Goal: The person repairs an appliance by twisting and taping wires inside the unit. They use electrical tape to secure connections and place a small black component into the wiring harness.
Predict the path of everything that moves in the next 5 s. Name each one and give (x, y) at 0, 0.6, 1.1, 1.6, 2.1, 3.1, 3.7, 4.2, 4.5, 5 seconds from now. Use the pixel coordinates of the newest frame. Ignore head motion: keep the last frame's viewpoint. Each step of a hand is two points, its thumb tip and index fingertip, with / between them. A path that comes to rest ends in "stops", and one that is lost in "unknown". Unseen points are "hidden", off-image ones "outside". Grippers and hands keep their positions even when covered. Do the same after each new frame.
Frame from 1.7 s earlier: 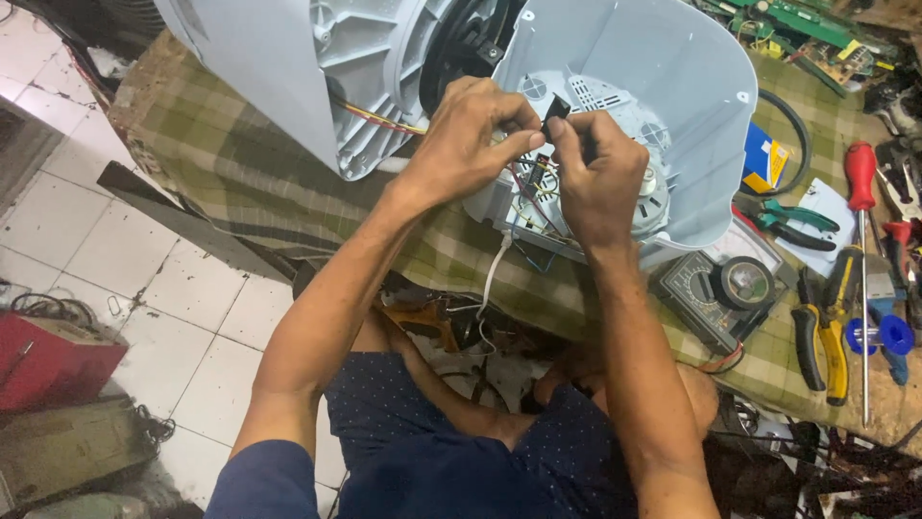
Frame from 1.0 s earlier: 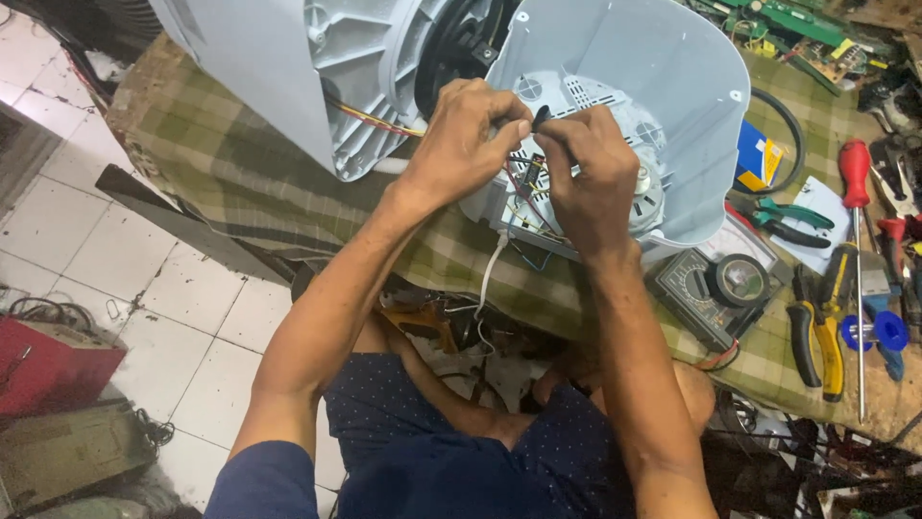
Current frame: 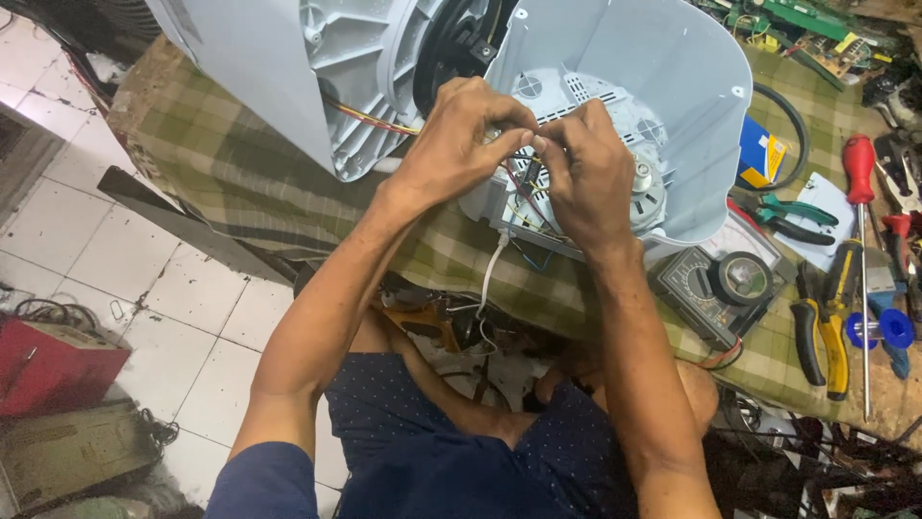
piece of black electrical tape: (534, 133) (531, 142) (549, 115) (548, 115) (539, 129) (546, 116) (535, 131) (533, 142) (541, 122) (542, 113)
left hand: (533, 134)/(533, 131) (531, 120)/(522, 137) (543, 132)/(526, 140) (535, 115)/(529, 135) (538, 133)/(540, 123) (535, 125)/(524, 137) (532, 128)/(533, 112) (533, 122)/(521, 140) (532, 125)/(522, 140) (537, 119)/(524, 134)
right hand: (532, 134)/(545, 140) (556, 141)/(549, 122) (552, 119)/(550, 138) (539, 130)/(543, 134) (547, 128)/(555, 135) (560, 120)/(570, 116) (547, 129)/(554, 137) (558, 145)/(553, 130) (552, 124)/(555, 136) (545, 132)/(552, 136)

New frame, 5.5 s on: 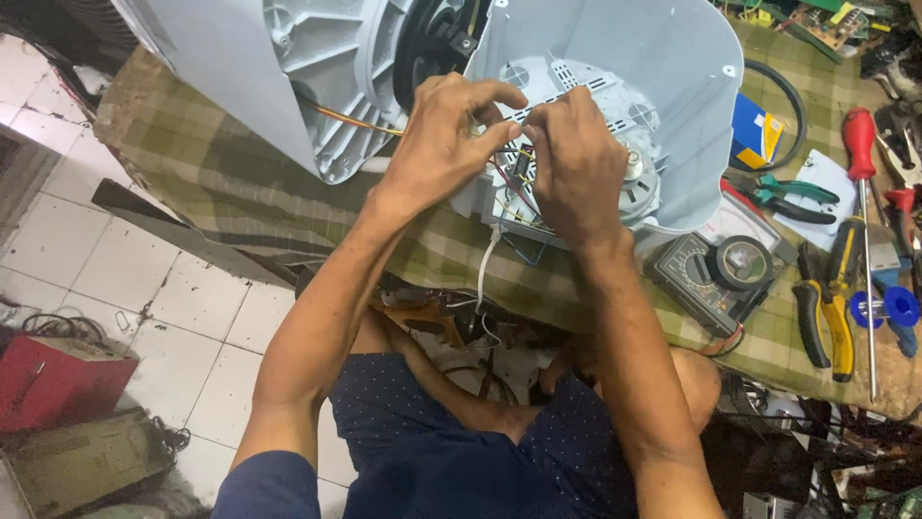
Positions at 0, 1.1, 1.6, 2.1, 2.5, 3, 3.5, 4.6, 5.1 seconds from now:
left hand: (522, 129)/(521, 110) (512, 112)/(508, 129) (523, 117)/(511, 130) (513, 121)/(506, 103) (515, 118)/(507, 132) (511, 120)/(509, 131) (516, 116)/(504, 132) (523, 129)/(511, 135) (517, 127)/(501, 134)
right hand: (533, 116)/(541, 126) (543, 141)/(538, 121) (537, 116)/(542, 119) (528, 120)/(530, 124) (538, 138)/(532, 120) (532, 123)/(534, 132) (534, 124)/(543, 116) (514, 133)/(554, 134) (613, 162)/(632, 165)

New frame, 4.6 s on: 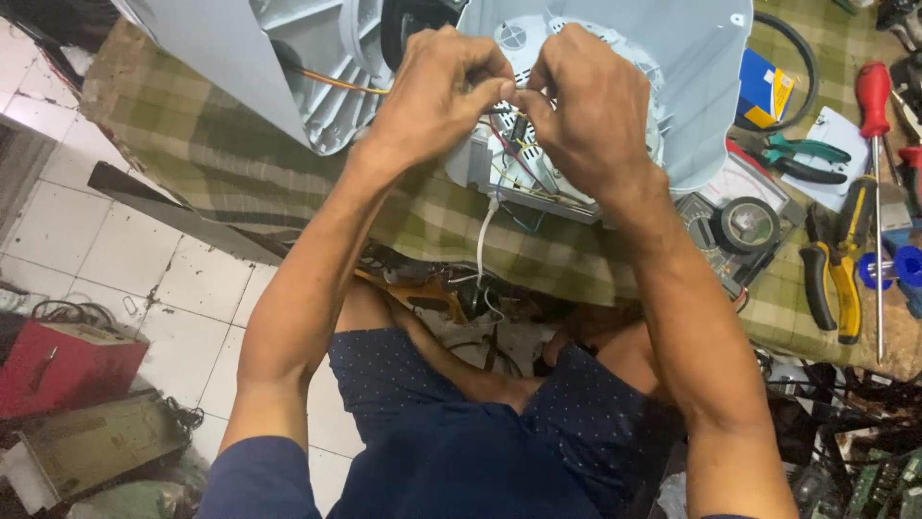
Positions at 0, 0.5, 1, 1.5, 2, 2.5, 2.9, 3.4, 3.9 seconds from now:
bundle of red, yellow and black wires: (478, 98) (467, 97) (446, 99) (446, 99) (446, 99) (463, 105) (473, 71) (478, 81) (473, 98)
left hand: (517, 87)/(505, 94) (511, 85)/(494, 93) (473, 196)/(479, 198) (489, 192)/(490, 195) (483, 194)/(490, 191) (509, 120)/(500, 119) (503, 69)/(496, 65) (518, 67)/(502, 71) (520, 55)/(502, 70)
right hand: (508, 92)/(550, 91) (612, 120)/(632, 123) (632, 115)/(641, 128) (640, 125)/(639, 137) (638, 120)/(638, 133) (634, 125)/(642, 133) (638, 126)/(641, 134) (698, 121)/(688, 114) (844, 102)/(853, 82)

